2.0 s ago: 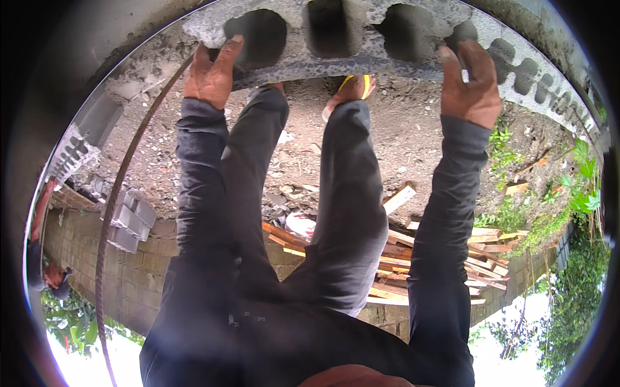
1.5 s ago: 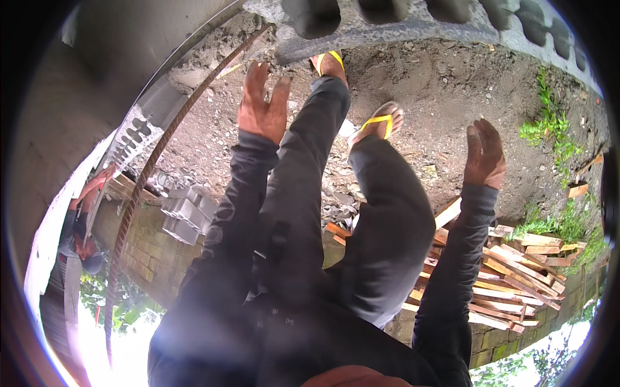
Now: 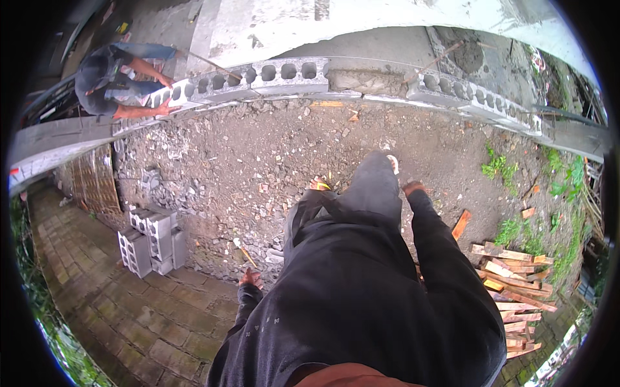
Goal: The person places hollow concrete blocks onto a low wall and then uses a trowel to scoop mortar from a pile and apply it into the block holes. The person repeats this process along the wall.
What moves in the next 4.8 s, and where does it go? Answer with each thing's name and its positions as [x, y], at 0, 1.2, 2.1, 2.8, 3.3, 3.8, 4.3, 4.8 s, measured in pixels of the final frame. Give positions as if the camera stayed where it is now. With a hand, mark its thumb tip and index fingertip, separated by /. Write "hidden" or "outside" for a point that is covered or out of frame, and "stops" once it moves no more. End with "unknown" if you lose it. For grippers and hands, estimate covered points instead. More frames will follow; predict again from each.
gray hollow concrete block: [151, 224] [151, 224] [151, 224] [165, 237] [164, 246] [186, 229] [249, 219] [317, 203]
left hand: [249, 265]/[259, 270] [299, 250]/[298, 249] [194, 281]/[198, 280] [145, 267]/[147, 271] [148, 273]/[150, 277] [143, 252]/[141, 250] [178, 210]/[176, 195] [277, 145]/[278, 133]
right hand: [401, 187]/[407, 187] [244, 127]/[245, 123] [151, 206]/[153, 201] [139, 243]/[139, 231] [136, 241]/[137, 236] [164, 235]/[171, 223] [235, 260]/[255, 265] [313, 227]/[328, 239]

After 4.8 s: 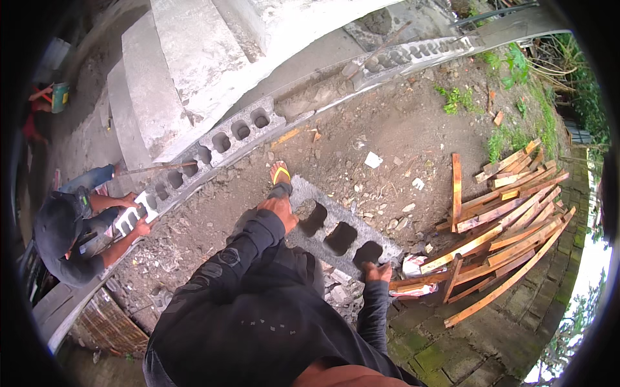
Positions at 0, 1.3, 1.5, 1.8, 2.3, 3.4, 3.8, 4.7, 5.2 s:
gray hollow concrete block: [340, 235] [324, 92] [323, 91] [323, 91] [321, 91] stops
left hand: [290, 214]/[282, 201] [299, 112]/[283, 115] [297, 109]/[283, 113] stops
right hand: [364, 261]/[379, 262] [353, 88]/[360, 77] [350, 87]/[357, 76] [349, 85]/[356, 74] [348, 85]/[355, 75] [345, 85]/[353, 76] [343, 85]/[353, 74] [344, 87]/[349, 98] [343, 89]/[350, 98]

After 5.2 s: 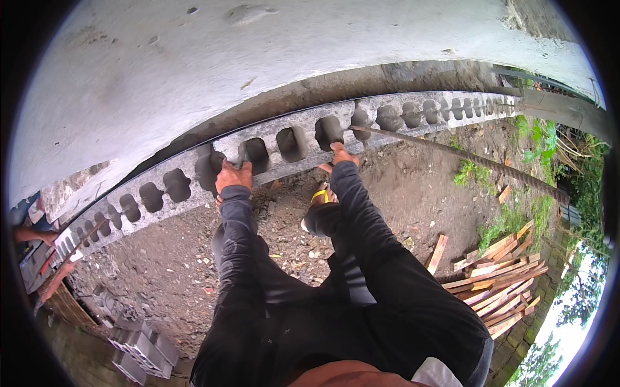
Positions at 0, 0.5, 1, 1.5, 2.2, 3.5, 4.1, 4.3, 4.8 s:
gray hollow concrete block: [290, 144] [291, 144] [291, 144] [292, 142] [290, 142] [285, 138] [279, 133] [279, 133] [283, 138]
left hand: [247, 163]/[227, 163] [247, 163]/[226, 161] [248, 161]/[228, 161] [248, 160]/[229, 162] [251, 156]/[225, 157] [231, 149]/[220, 140] [222, 135]/[217, 141] [221, 135]/[217, 142] [219, 137]/[214, 146]
right hand: [333, 142]/[341, 153] [333, 144]/[343, 155] [331, 143]/[338, 152] [330, 142]/[339, 150] [340, 139]/[342, 150] [348, 137]/[339, 148] [344, 138]/[343, 148] [345, 139]/[346, 147] [349, 144]/[351, 152]

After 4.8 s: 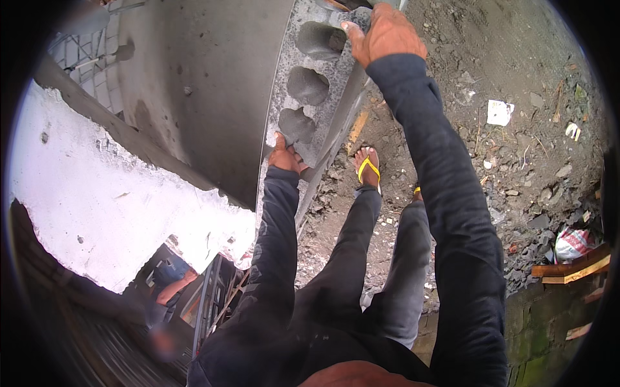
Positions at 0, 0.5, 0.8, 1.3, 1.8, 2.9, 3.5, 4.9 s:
gray hollow concrete block: [309, 85] [315, 88] [316, 89] [314, 89] [316, 88] [315, 86] [314, 85] [294, 77]
right hand: [346, 26]/[369, 27] [237, 31]/[248, 29] [242, 22]/[255, 22] [238, 23]/[252, 23] [279, 60]/[302, 66] [338, 56]/[384, 44] [335, 53]/[383, 43] [303, 136]/[344, 121]

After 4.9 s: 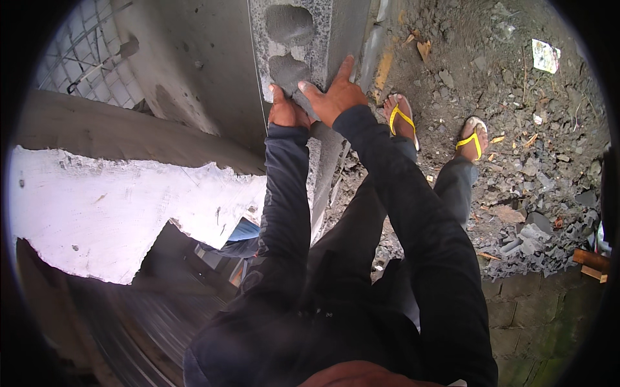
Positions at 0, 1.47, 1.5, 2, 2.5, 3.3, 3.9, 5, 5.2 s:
gray hollow concrete block: [293, 24] [301, 158] stops
left hand: [273, 85]/[297, 77] [332, 261]/[356, 265] [333, 264]/[357, 265] [362, 288]/[384, 280] [393, 305]/[410, 296] [416, 292]/[433, 281] [425, 312]/[442, 298] [344, 282]/[357, 279] [350, 284]/[364, 282]
right hand: [302, 85]/[356, 62] [522, 265]/[519, 260] [527, 268]/[523, 263] [541, 280]/[548, 268] [477, 288]/[495, 268] [402, 247]/[425, 219] [401, 234]/[422, 203] [507, 306]/[516, 300] [505, 305]/[507, 303]

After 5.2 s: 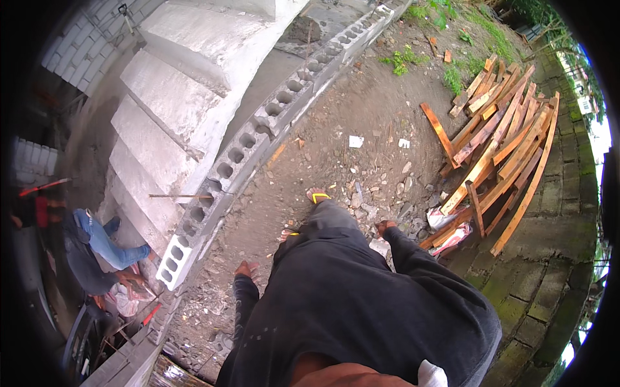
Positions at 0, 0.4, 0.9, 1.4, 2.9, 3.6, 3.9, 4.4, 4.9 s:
left hand: [244, 262]/[255, 263] [249, 270]/[258, 273] [261, 231]/[256, 231] [281, 162]/[276, 161] [342, 85]/[338, 89] [382, 68]/[378, 74] [374, 84]/[371, 89] [376, 84]/[377, 92] [379, 94]/[382, 101]
right hand: [375, 223]/[377, 230] [372, 212]/[374, 216] [380, 186]/[380, 191] [394, 194]/[392, 195] [434, 113]/[434, 117] [445, 73]/[444, 78] [442, 72]/[440, 76] [425, 41]/[424, 44] [424, 45]/[423, 48]

